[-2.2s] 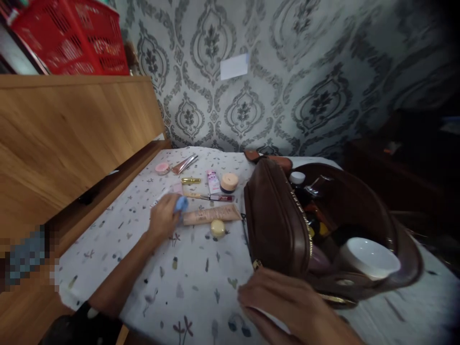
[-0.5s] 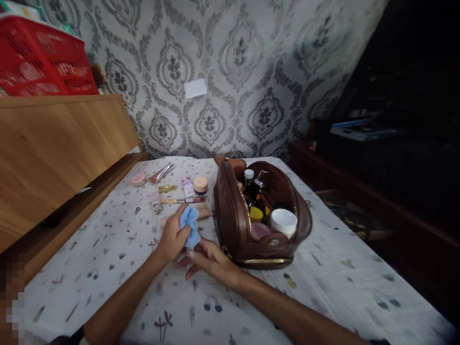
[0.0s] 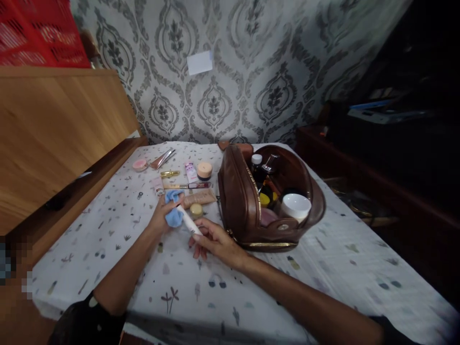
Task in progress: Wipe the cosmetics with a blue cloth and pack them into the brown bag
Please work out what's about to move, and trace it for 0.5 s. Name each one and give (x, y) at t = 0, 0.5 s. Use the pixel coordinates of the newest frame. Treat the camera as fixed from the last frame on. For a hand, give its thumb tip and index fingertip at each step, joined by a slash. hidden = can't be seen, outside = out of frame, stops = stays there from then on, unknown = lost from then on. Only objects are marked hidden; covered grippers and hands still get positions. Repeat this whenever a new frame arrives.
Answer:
blue cloth: (173, 209) (190, 226)
slim white cosmetic tube: (190, 222) (199, 219)
left hand: (183, 197)/(177, 206) (202, 218)/(203, 222)

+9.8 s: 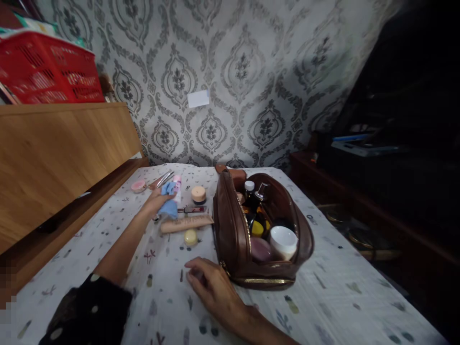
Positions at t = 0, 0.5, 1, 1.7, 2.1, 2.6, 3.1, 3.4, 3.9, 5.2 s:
blue cloth: (169, 201) (165, 265) (182, 232) (160, 256) (170, 251) (166, 250) (166, 250) (162, 249) (160, 251) (156, 248)
pink and white cream tube: (176, 185) (180, 273) (183, 249) (182, 248) (186, 265) (182, 267) (184, 260) (187, 256) (188, 254) (186, 253)
left hand: (179, 193)/(175, 194) (176, 260)/(179, 260) (182, 231)/(180, 235) (176, 229)/(173, 244) (180, 235)/(187, 232) (176, 231)/(178, 244) (176, 230)/(179, 243) (174, 230)/(184, 226) (178, 233)/(183, 231) (171, 233)/(181, 229)
right hand: (191, 276)/(184, 271) (187, 263)/(187, 256) (181, 251)/(185, 242) (186, 243)/(187, 241) (182, 241)/(184, 260) (174, 254)/(176, 266) (176, 269)/(180, 252) (180, 255)/(186, 256) (180, 253)/(184, 254) (179, 253)/(185, 247)

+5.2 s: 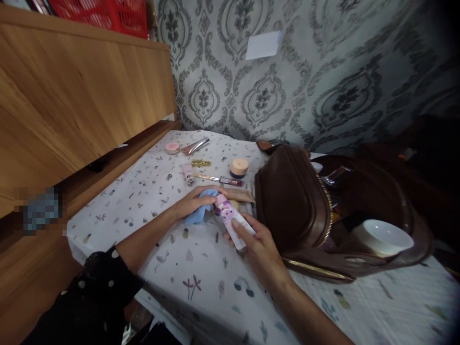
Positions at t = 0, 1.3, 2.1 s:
blue cloth: (200, 208) (200, 209) (218, 212)
pink and white cream tube: (233, 220) (232, 224) (230, 242)
left hand: (221, 197)/(227, 197) (222, 200)/(220, 201) (234, 225)/(238, 200)

